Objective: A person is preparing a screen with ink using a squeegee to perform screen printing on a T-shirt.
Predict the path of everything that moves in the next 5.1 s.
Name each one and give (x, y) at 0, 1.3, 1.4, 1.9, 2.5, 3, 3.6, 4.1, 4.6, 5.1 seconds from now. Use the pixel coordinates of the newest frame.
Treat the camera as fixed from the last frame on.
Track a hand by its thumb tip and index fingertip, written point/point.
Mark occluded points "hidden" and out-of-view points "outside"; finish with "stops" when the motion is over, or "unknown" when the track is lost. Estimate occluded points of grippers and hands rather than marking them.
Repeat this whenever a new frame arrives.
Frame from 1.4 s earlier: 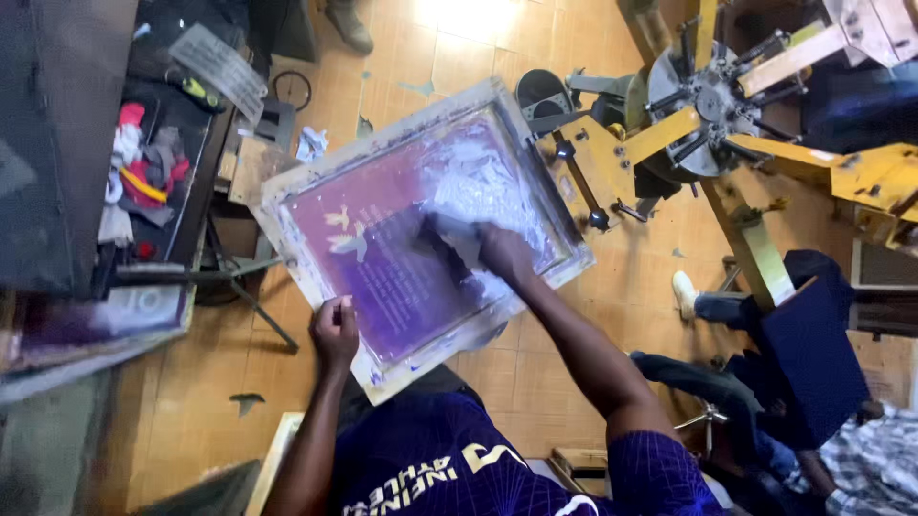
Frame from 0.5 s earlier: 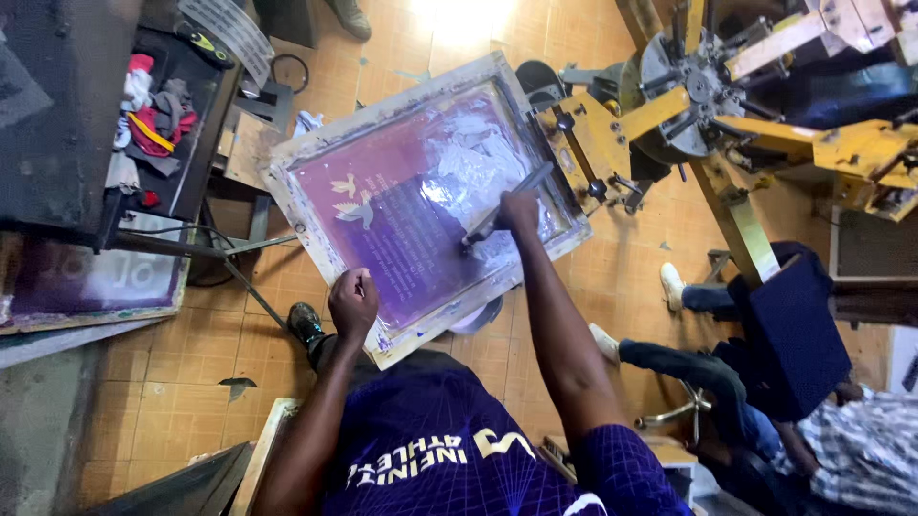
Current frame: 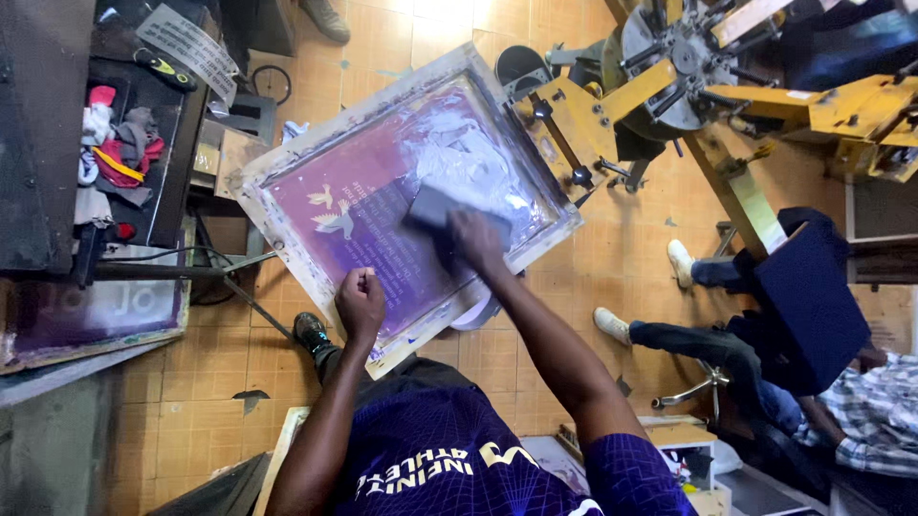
wooden-framed purple printing screen: (410, 208) (413, 206) (417, 202) (410, 200) (412, 169) (413, 165) (398, 165) (400, 159) (418, 166) (439, 198)
dark gray squeegee: (456, 219) (548, 141) stops
ink-stained printing platen: hidden hidden hidden hidden (346, 252) (375, 258) (318, 148) hidden hidden hidden
dark navy T-shirt: (806, 308) (806, 308) (806, 308) (806, 308) (806, 308) (806, 308) (806, 308) (806, 308) (806, 308) (436, 347)
left hand: (369, 274)/(372, 278) (319, 312)/(304, 316) (320, 313)/(336, 328) (336, 304)/(342, 319) (378, 296)/(386, 307) (381, 303)/(397, 323) (316, 237)/(313, 237) (361, 309)/(358, 311) (395, 346)/(392, 351) (402, 340)/(388, 318)
right hand: (456, 224)/(450, 209) (484, 206)/(486, 177) (450, 256)/(440, 233) (371, 376)/(363, 364) (411, 391)/(400, 386) (423, 417)/(416, 402) (421, 417)/(414, 410) (416, 415)/(406, 408) (414, 414)/(405, 410) (433, 425)/(432, 414)

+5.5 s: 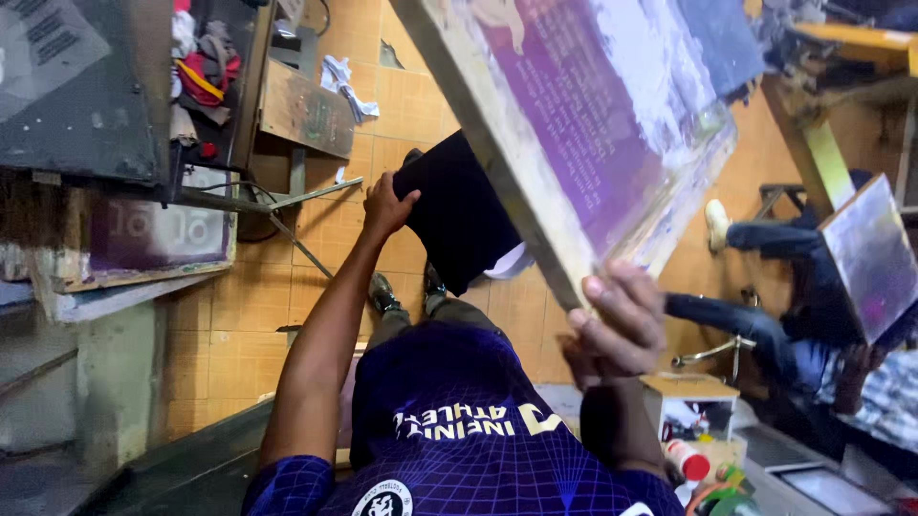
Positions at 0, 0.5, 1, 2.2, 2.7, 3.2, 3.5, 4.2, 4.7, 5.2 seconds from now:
wooden-framed purple printing screen: (588, 93) (489, 137) (489, 160) (488, 169) (492, 170) (493, 166) (483, 157) (481, 159) (479, 164) (478, 167)
dark gray squeegee: (717, 36) (717, 36) (717, 36) (594, 137) (594, 149) (473, 262) (455, 287) (446, 254) (482, 309) (528, 196)
left hand: (419, 191)/(396, 176) (377, 212)/(372, 197) (399, 253)/(403, 246) (425, 250)/(418, 251) (436, 256)/(427, 249) (429, 255)/(433, 268) (421, 255)/(426, 268) stops
right hand: (559, 334)/(565, 324) (456, 336)/(456, 330) (457, 341)/(447, 337) (580, 119)/(580, 98) (595, 112)/(585, 101) (468, 183)/(449, 179) (478, 206)/(458, 206) (468, 186)/(442, 182) (529, 244)/(504, 234) (528, 157)/(544, 145)

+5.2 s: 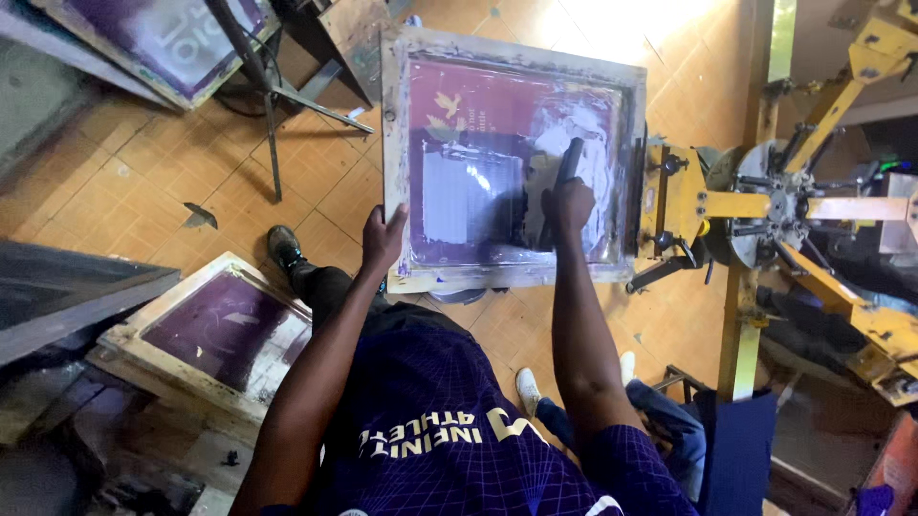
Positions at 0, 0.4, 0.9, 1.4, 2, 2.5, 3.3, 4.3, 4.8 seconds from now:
wooden-framed purple printing screen: (514, 161) (510, 156) (510, 155) (516, 149) (518, 146) (515, 141) (517, 149) (541, 129) (541, 132)
dark gray squeegee: (561, 193) (486, 155) (496, 212) (482, 145) (498, 182) (471, 229) (471, 230) (506, 173) (529, 158)
left hand: (409, 201)/(399, 222) (408, 200)/(399, 216) (405, 196)/(397, 216) (394, 212)/(397, 236) (393, 201)/(394, 221) (389, 203)/(392, 223) (400, 226)/(391, 213) (415, 218)/(417, 243) (407, 216)/(410, 239)
right hand: (546, 193)/(565, 194) (483, 161)/(485, 149) (481, 241)/(505, 204) (479, 154)/(459, 140) (499, 188)/(490, 174) (470, 241)/(452, 230) (469, 241)/(449, 230) (502, 181)/(483, 162) (518, 171)/(502, 147)

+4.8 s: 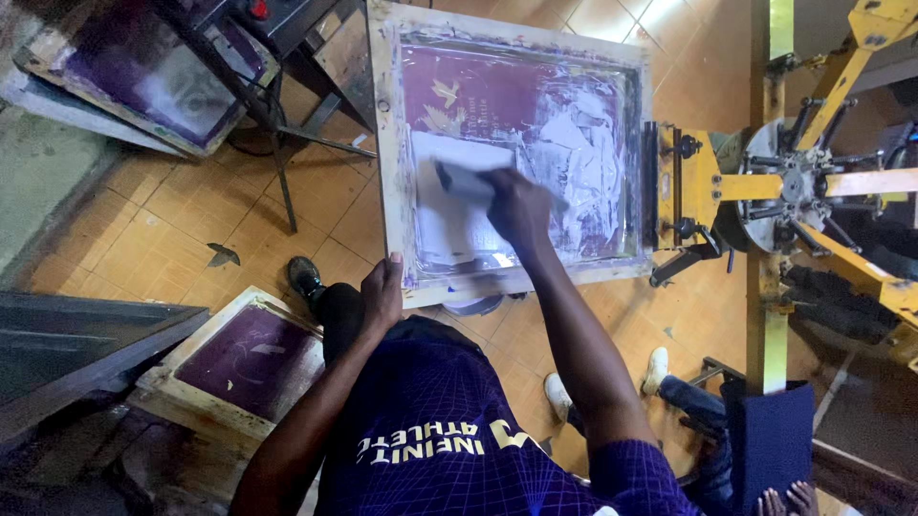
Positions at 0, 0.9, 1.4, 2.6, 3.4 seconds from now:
wooden-framed purple printing screen: (516, 158) (515, 178) (547, 149) (625, 142) (624, 140)
dark gray squeegee: (499, 189) (637, 184) (790, 151) stops
dark navy T-shirt: hidden hidden (287, 33) (442, 155) (443, 158)
left hand: (394, 253)/(401, 272) (407, 262)/(405, 278) (414, 271)/(426, 299) (387, 213)/(387, 213) (387, 209)/(383, 209)
right hand: (497, 198)/(478, 177) (620, 197)/(643, 176) (401, 363)/(405, 330) (518, 320)/(513, 311) (509, 316)/(504, 304)

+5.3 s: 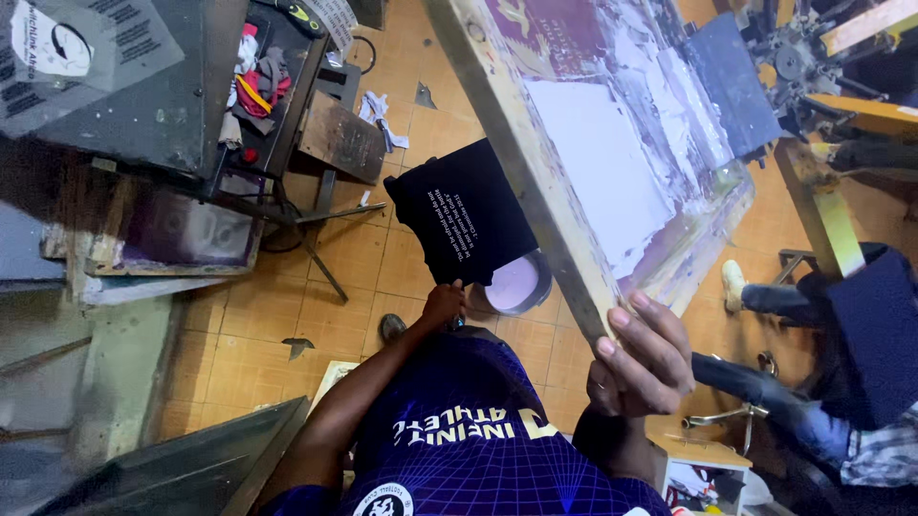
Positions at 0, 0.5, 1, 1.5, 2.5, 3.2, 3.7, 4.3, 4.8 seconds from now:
wooden-framed purple printing screen: (602, 115) (595, 123) (615, 127) (608, 145) (518, 182) (503, 179) (497, 193) (508, 201) (513, 200)
dark gray squeegee: (734, 86) (734, 86) (734, 86) (734, 86) (734, 86) (734, 86) (620, 150) (534, 224) (472, 230)
dark navy T-shirt: (462, 212) (420, 130) (387, 0) hidden hidden hidden hidden hidden hidden
left hand: (458, 278)/(443, 281) (417, 198)/(429, 207) (463, 303)/(462, 313) (498, 336)/(502, 320) (448, 234)/(439, 223) (408, 283)/(426, 286) (427, 285)/(438, 296) (436, 297)/(446, 308) (435, 297)/(445, 308)
right hand: (589, 368)/(592, 347) (612, 373)/(611, 347) (624, 378)/(629, 356) (610, 396)/(619, 370) (486, 373)/(479, 369) (452, 352)/(448, 341) (612, 138)/(637, 128) (547, 211)/(543, 208) (465, 215)/(449, 209)

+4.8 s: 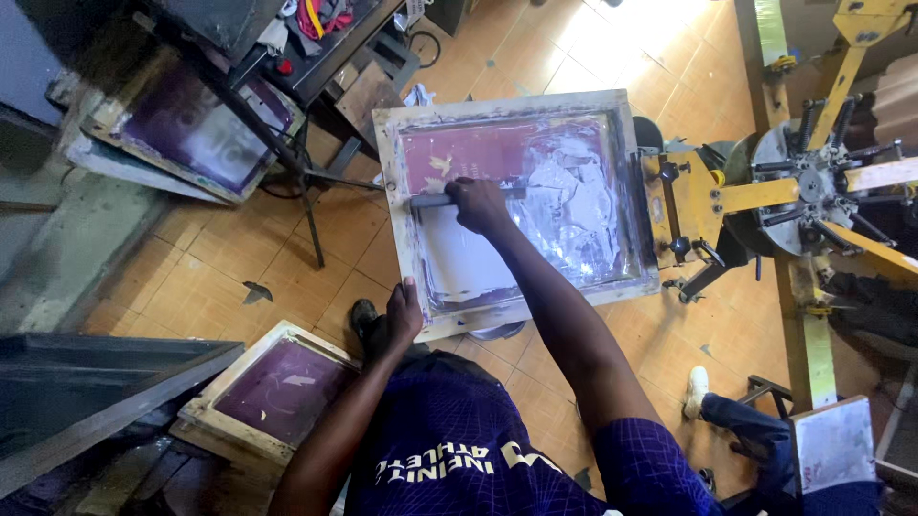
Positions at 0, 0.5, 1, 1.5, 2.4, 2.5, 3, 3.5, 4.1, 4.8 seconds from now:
wooden-framed purple printing screen: (516, 212) (510, 207) (514, 209) (511, 207) (507, 194) (508, 199) (508, 196) (516, 195) stops
dark gray squeegee: (468, 198) (481, 286) (467, 223) (475, 250) (469, 216) (464, 201) (469, 288) (487, 190) (499, 311) (489, 270)
left hand: (409, 275)/(414, 292) (413, 292)/(409, 289) (409, 277)/(414, 296) (408, 276)/(414, 294) (405, 276)/(411, 294) (408, 282)/(413, 305) (407, 284)/(411, 300) (418, 287)/(418, 313) (416, 285)/(418, 317) (419, 289)/(419, 324)
right hand: (466, 207)/(453, 197) (481, 293)/(467, 289) (471, 233)/(459, 226) (489, 257)/(474, 245) (480, 228)/(463, 212) (472, 209)/(454, 195) (481, 298)/(467, 289) (493, 197)/(469, 177) (504, 315)/(481, 299) (483, 271)/(468, 258)

